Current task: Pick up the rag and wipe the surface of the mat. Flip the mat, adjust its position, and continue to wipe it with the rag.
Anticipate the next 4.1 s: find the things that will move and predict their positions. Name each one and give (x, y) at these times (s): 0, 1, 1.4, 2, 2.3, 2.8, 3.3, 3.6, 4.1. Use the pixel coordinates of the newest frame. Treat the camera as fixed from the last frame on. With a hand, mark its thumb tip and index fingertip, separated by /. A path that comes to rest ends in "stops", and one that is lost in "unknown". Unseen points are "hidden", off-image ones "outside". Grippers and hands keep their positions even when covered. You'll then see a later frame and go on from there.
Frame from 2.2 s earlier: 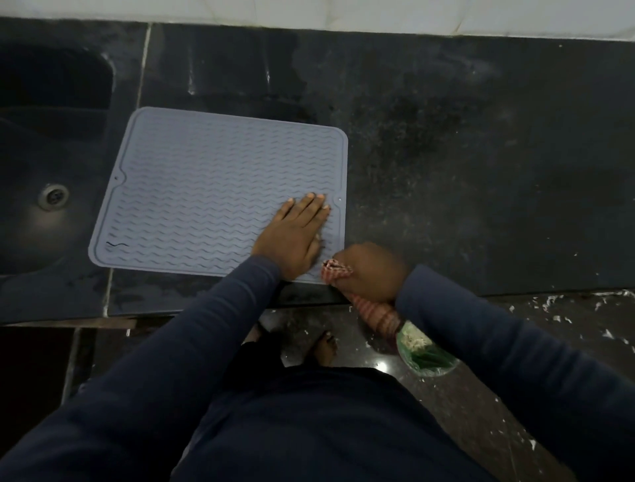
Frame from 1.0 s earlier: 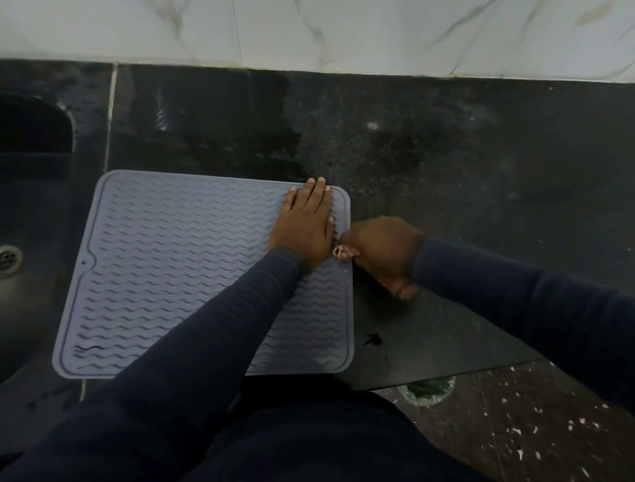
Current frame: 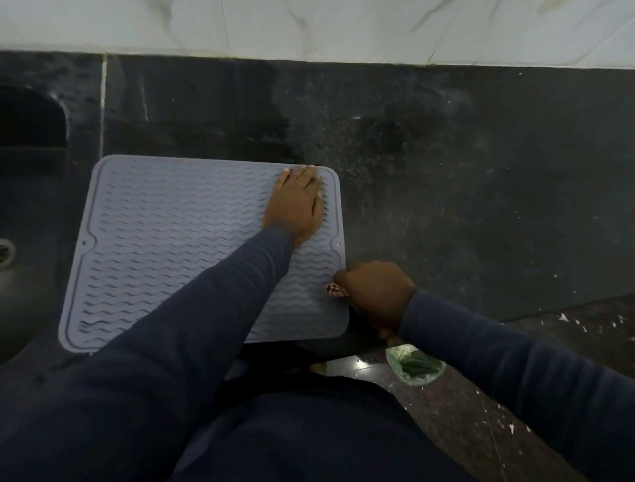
gray silicone drying mat: (208, 246) (208, 246) (208, 246) (208, 246) (208, 246) (218, 246) (215, 248) (211, 164) (224, 126)
red checkered rag: (359, 308) (346, 295) (216, 302) (376, 247) (372, 248) (384, 272) stops
left hand: (317, 191)/(317, 174) (275, 269)/(276, 249) (169, 260)/(170, 234) (179, 266)/(179, 235) (157, 254)/(134, 223) (105, 233)/(88, 236) (72, 186)/(70, 197) (44, 87)/(46, 107) (111, 121)/(113, 124)
right hand: (334, 290)/(336, 278) (347, 283)/(357, 284) (183, 290)/(193, 281) (339, 248)/(373, 225) (343, 240)/(376, 209) (309, 239)/(338, 222) (322, 180)/(326, 198) (314, 67)/(330, 90) (323, 122)/(329, 134)

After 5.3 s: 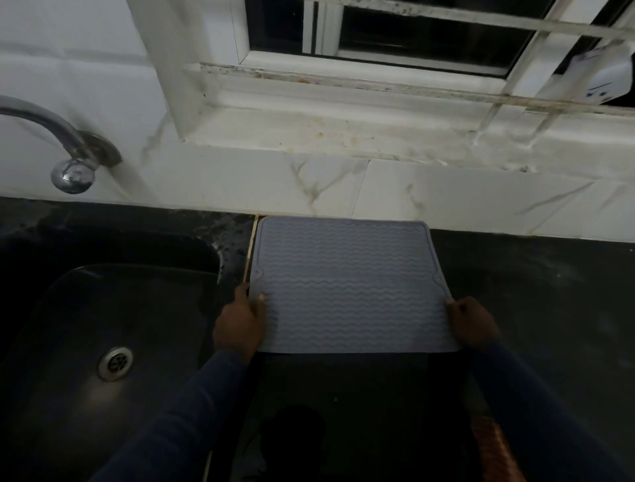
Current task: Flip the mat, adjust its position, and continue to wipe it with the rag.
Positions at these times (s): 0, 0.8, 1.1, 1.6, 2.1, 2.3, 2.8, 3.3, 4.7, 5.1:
red checkered rag: (493, 452) (493, 452) (493, 452) (493, 452) (493, 452) (493, 452) (493, 452) hidden (488, 422) (479, 427)
left hand: (262, 295)/(248, 286) (253, 303)/(241, 292) (314, 280)/(295, 253) (314, 272)/(297, 243) (312, 285)/(294, 255) (313, 286)/(295, 254) (312, 285)/(295, 253) (318, 263)/(300, 233) (328, 365)/(300, 334) outside/(443, 440)
right hand: (445, 301)/(452, 320) (449, 316)/(459, 329) (397, 272)/(410, 256) (401, 248)/(416, 232) (449, 319)/(466, 334) (458, 321)/(462, 337) (455, 323)/(464, 338) (382, 243)/(399, 225) (470, 463)/(504, 435) (494, 443)/(533, 463)

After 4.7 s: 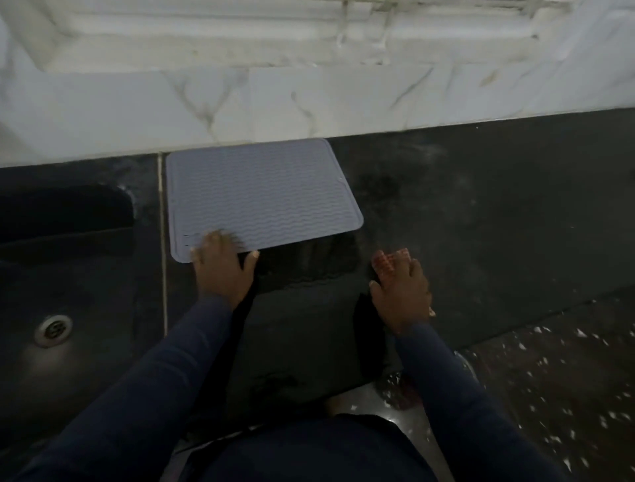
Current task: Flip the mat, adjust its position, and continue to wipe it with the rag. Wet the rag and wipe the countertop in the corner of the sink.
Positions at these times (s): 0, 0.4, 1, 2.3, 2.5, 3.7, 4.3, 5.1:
red checkered rag: (397, 276) (394, 289) (252, 214) (336, 301) (219, 374) outside outside outside
left hand: (254, 252)/(226, 238) (359, 293)/(348, 271) (179, 305)/(166, 293) (219, 326)/(226, 326) (172, 345)/(180, 342) outside outside outside
right hand: (371, 283)/(393, 261) (386, 266)/(416, 276) (264, 190)/(283, 189) (369, 269)/(391, 273) (281, 357)/(280, 306) (137, 298)/(149, 296) outside outside

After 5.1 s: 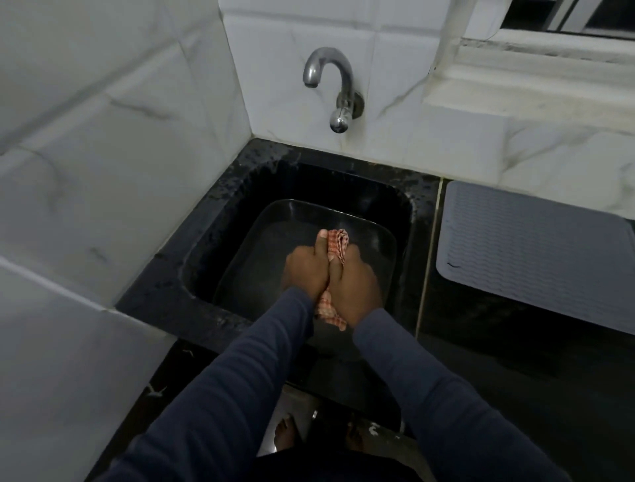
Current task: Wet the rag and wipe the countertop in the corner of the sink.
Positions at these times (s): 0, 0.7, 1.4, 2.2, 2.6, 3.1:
red checkered rag: (333, 278) (323, 224) (266, 164) (268, 149) stops
left hand: (323, 230)/(329, 263) (305, 204)/(314, 212) (254, 150)/(252, 140) (263, 157)/(260, 155) (258, 162)/(261, 146) (264, 157)/(259, 144)
right hand: (334, 254)/(338, 259) (343, 198)/(328, 206) (264, 151)/(259, 148) (283, 159)/(285, 137) (283, 156)/(287, 140) (266, 163)/(280, 143)

